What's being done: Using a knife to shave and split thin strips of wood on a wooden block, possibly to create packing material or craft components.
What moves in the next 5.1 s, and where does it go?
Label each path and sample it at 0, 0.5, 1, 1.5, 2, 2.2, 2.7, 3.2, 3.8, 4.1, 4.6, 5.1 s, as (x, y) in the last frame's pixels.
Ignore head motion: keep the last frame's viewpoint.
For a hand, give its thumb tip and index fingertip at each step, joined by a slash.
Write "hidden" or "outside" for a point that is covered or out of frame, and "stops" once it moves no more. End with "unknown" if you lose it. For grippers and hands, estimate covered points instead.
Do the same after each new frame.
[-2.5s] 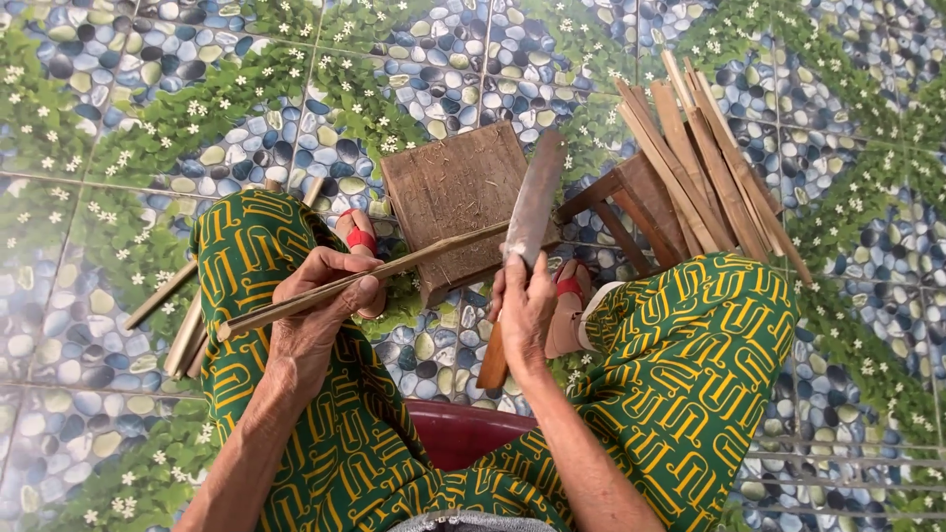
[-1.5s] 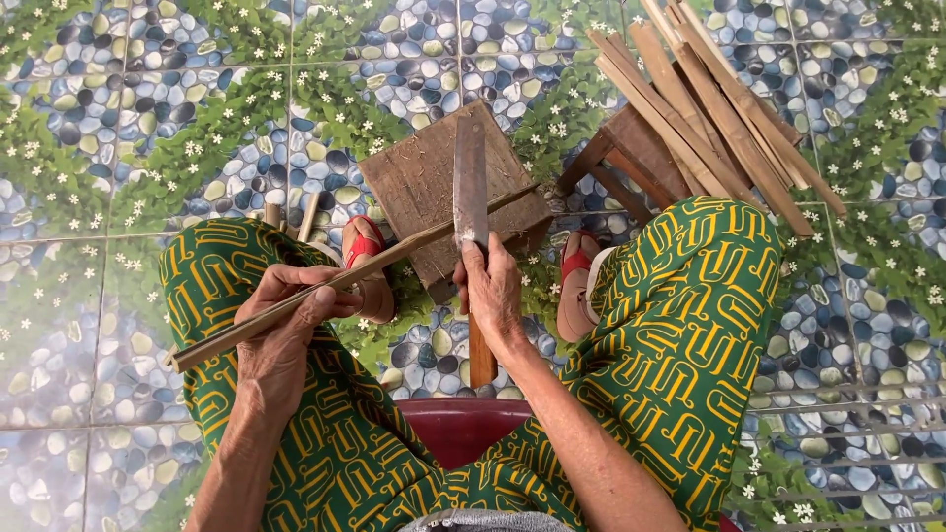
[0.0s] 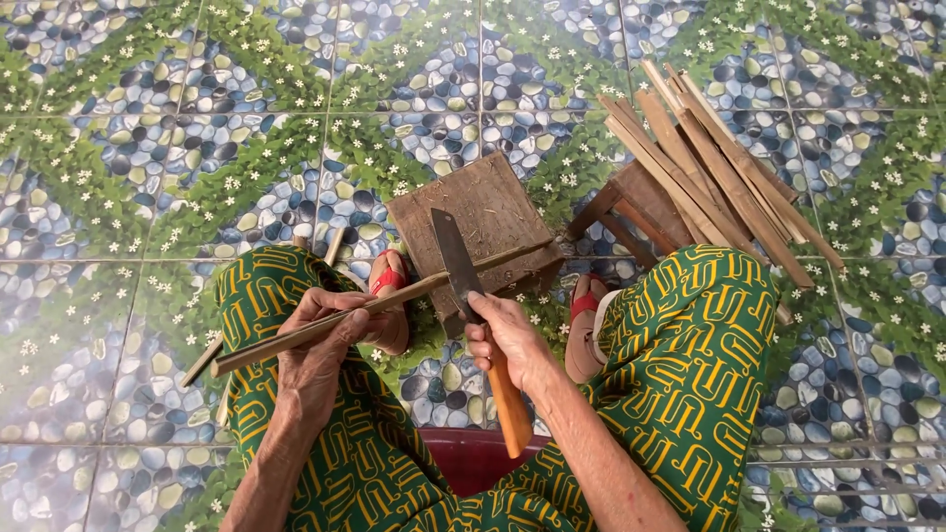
knife with orange wooden handle: (479, 322) (484, 318) (496, 309) (504, 311) (508, 297) (514, 294) (513, 303) (505, 296) (493, 306) (499, 305) (508, 303) (499, 306)
long flat bamboo strip: (390, 300) (396, 300) (377, 300) (402, 294) (402, 292) (402, 290) (385, 270) (399, 276) stops
left hand: (366, 314)/(360, 306) (373, 310)/(370, 305) (365, 310)/(369, 306) (381, 314)/(374, 308) (370, 313)/(372, 305) (357, 309)/(355, 304) (340, 311)/(339, 293) (343, 327)/(339, 313) (345, 327)/(342, 312) (349, 328)/(344, 315) (354, 326)/(349, 312) (345, 326)/(339, 313)
right hand: (472, 291)/(467, 309) (480, 287)/(472, 303) (483, 281)/(479, 294) (496, 288)/(493, 290) (506, 283)/(503, 286) (511, 277)/(507, 283) (509, 276)/(504, 283) (499, 264)/(500, 279) (478, 278)/(475, 287) (487, 276)/(492, 289) (497, 269)/(503, 286) (490, 274)/(493, 289)

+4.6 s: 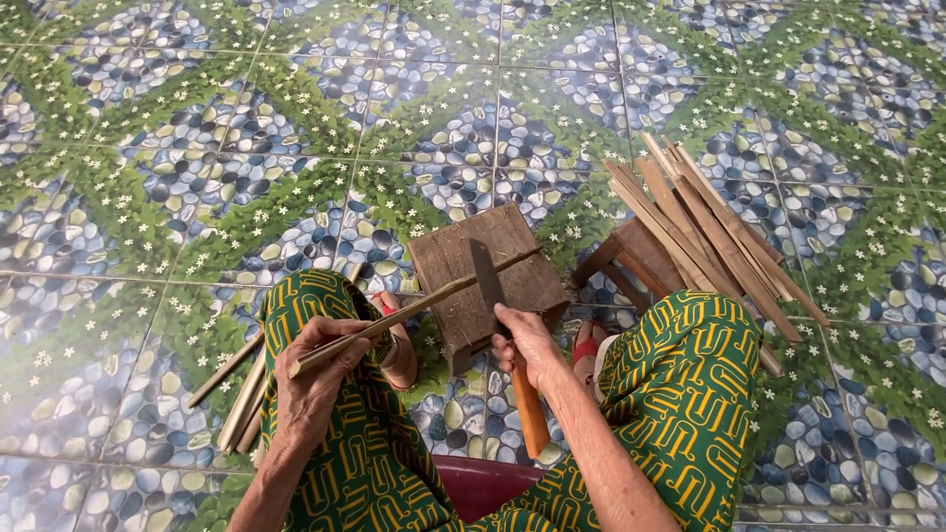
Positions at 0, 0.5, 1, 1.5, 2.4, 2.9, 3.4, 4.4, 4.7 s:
knife with orange wooden handle: (507, 341) (499, 344) (484, 355) (510, 345) (511, 349) (497, 349) (503, 348) (469, 348) (479, 327)
long flat bamboo strip: (418, 306) (417, 303) (415, 309) (417, 316) (415, 318) (412, 316) (410, 313) (428, 321) (413, 334)
left hand: (367, 349)/(364, 336) (359, 348)/(355, 336) (363, 352)/(361, 338) (372, 359)/(372, 348) (372, 365)/(374, 353) (370, 360)/(370, 345) (358, 351)/(353, 344) (398, 369)/(390, 352) (417, 366)/(415, 346)
right hand: (499, 308)/(504, 325) (492, 313)/(494, 327) (474, 326)/(479, 341) (495, 318)/(498, 335) (495, 322)/(498, 338) (486, 324)/(490, 342) (492, 312)/(497, 331) (462, 318)/(445, 329) (462, 315)/(459, 307)

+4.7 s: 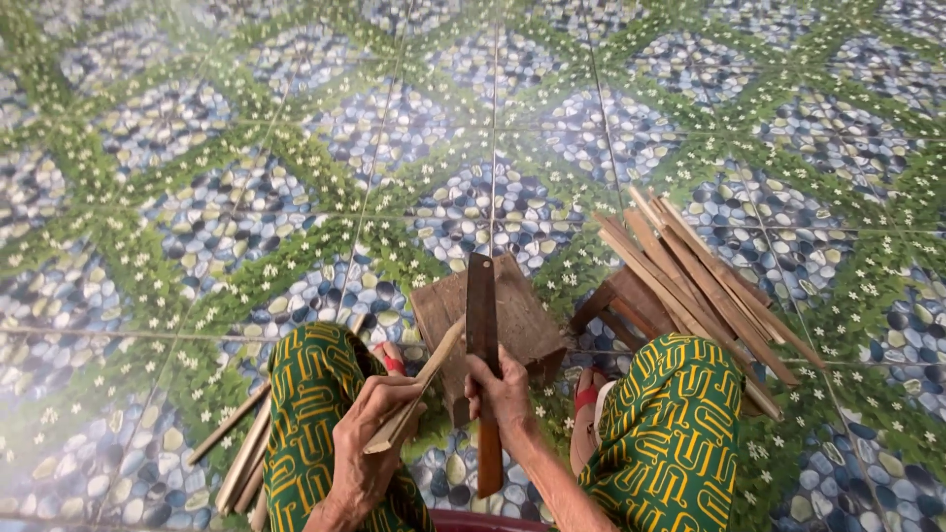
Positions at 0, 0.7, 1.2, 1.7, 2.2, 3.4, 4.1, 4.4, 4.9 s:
knife with orange wooden handle: (485, 372) (587, 305) (621, 317) (489, 342) (465, 387) (465, 428) (480, 411) (508, 390) (527, 386)
long flat bamboo strip: (421, 381) (519, 331) (489, 292) (375, 374) (364, 397) (336, 405) (337, 407) stops
left hand: (425, 414)/(424, 393) (504, 358)/(500, 337) (503, 290)/(520, 280) (404, 380)/(397, 345) (404, 392)/(397, 369) (381, 394)/(369, 371) (384, 397)/(371, 373) (384, 398)/(373, 374) (384, 402)/(380, 382)
right hand: (468, 361)/(465, 353) (554, 320)/(543, 320) (622, 306)/(616, 289) (493, 339)/(472, 332) (464, 377)/(453, 363) (447, 383)/(431, 395) (462, 370)/(453, 380) (494, 346)/(483, 357) (513, 339)/(511, 350)

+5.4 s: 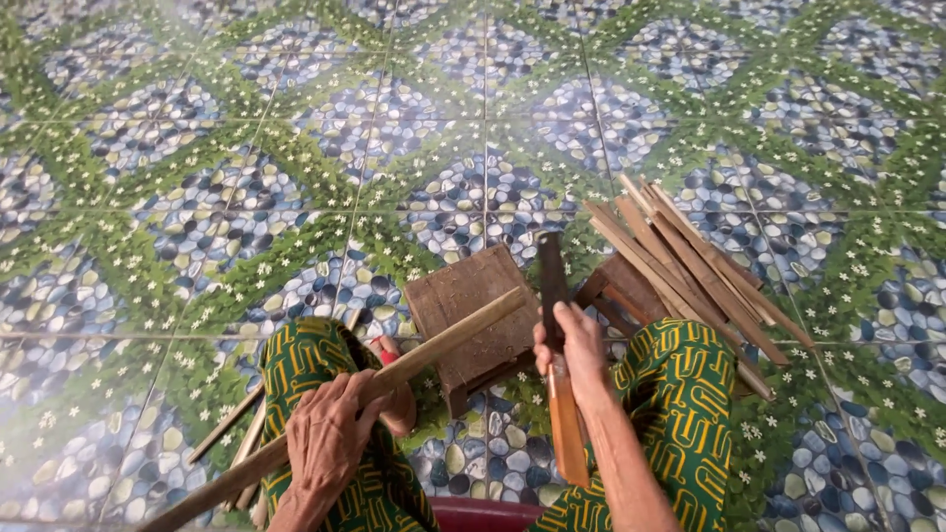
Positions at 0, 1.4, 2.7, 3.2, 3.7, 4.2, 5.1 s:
knife with orange wooden handle: (560, 356) (506, 415) (529, 403) (511, 401) (483, 408) (478, 410) (518, 402)
long flat bamboo strip: (340, 406) (335, 423) (333, 432) stops
left hand: (382, 399)/(371, 383) (400, 396)/(387, 377) (392, 404)/(396, 389) (393, 405)/(396, 392) (395, 403)/(398, 389) (395, 400)/(399, 389) (389, 405)/(394, 387)
right hand: (558, 307)/(543, 310) (496, 381)/(502, 370) (512, 366)/(518, 377) (494, 364)/(496, 376) (459, 377)/(465, 396) (452, 384)/(457, 401) (507, 367)/(505, 381)

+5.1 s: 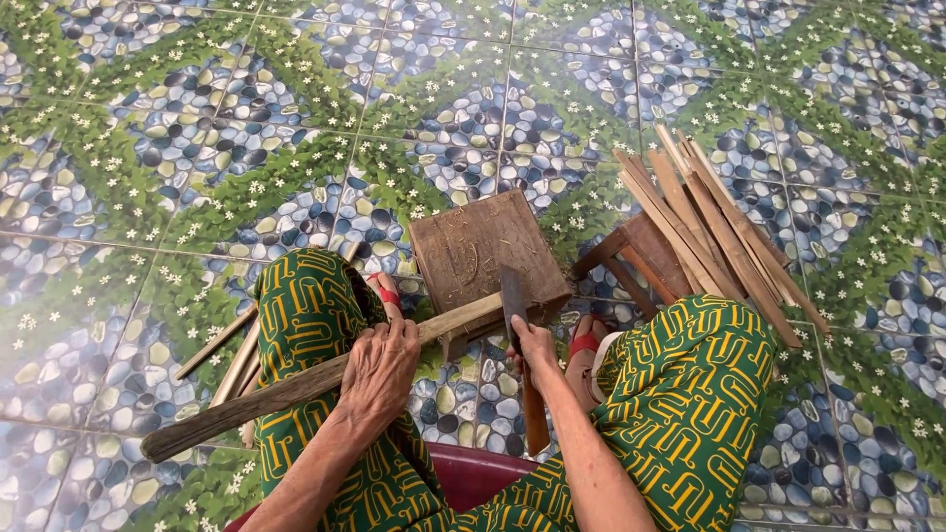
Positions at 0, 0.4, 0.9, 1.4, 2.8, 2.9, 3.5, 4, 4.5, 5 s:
knife with orange wooden handle: (523, 356) (515, 353) (505, 357) (489, 358) (530, 354) (537, 356) (534, 352) (527, 338) (531, 341) (533, 343)
left hand: (396, 348)/(403, 331) (400, 347)/(403, 331) (402, 346)/(406, 325) (404, 347)/(405, 328) (409, 344)/(411, 345) (408, 344)/(409, 345) (410, 346)/(412, 345) (414, 351)/(413, 340) (420, 352)/(419, 330) (422, 355)/(415, 338)
right hand: (516, 321)/(511, 333) (505, 319)/(502, 334) (491, 320)/(490, 338) (465, 324)/(469, 341) (513, 320)/(519, 326) (527, 318)/(532, 326) (515, 320)/(517, 331) (512, 336)/(514, 312) (524, 345)/(529, 332) (523, 343)/(530, 337)

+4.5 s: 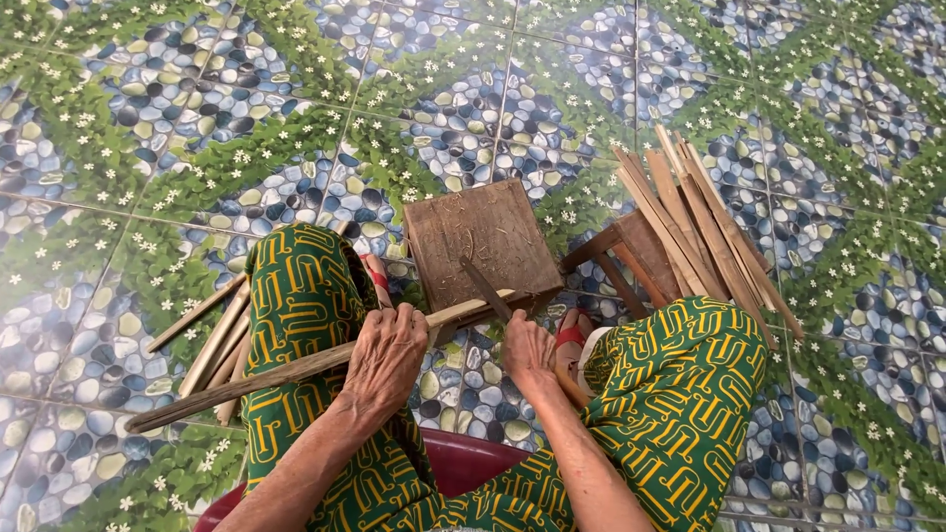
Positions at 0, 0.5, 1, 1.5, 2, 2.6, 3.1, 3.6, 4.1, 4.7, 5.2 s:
knife with orange wooden handle: (522, 330) (524, 331) (529, 328) (532, 324) (591, 267) (628, 218) (625, 210) (621, 225) (607, 232) (593, 231) (603, 225)
long flat bamboo strip: (334, 356) (333, 359) (327, 364) (332, 360) (340, 310) (446, 205) (461, 205) (460, 199) (447, 192) (440, 196) (441, 200)
left hand: (413, 334)/(413, 311) (415, 336)/(409, 319) (417, 334)/(409, 323) (415, 336)/(413, 321) (405, 294)/(417, 277) (459, 208)/(496, 189) (494, 198)/(501, 200) (490, 203)/(484, 199) stops
right hand: (514, 332)/(520, 320) (513, 330)/(521, 325) (522, 335)/(531, 329) (520, 331)/(529, 330) (582, 245)/(577, 238) (627, 180)/(610, 213) (625, 171)/(601, 185) (618, 190)/(602, 202) (604, 198)/(590, 220) (591, 199)/(577, 220) (604, 185)/(590, 208)

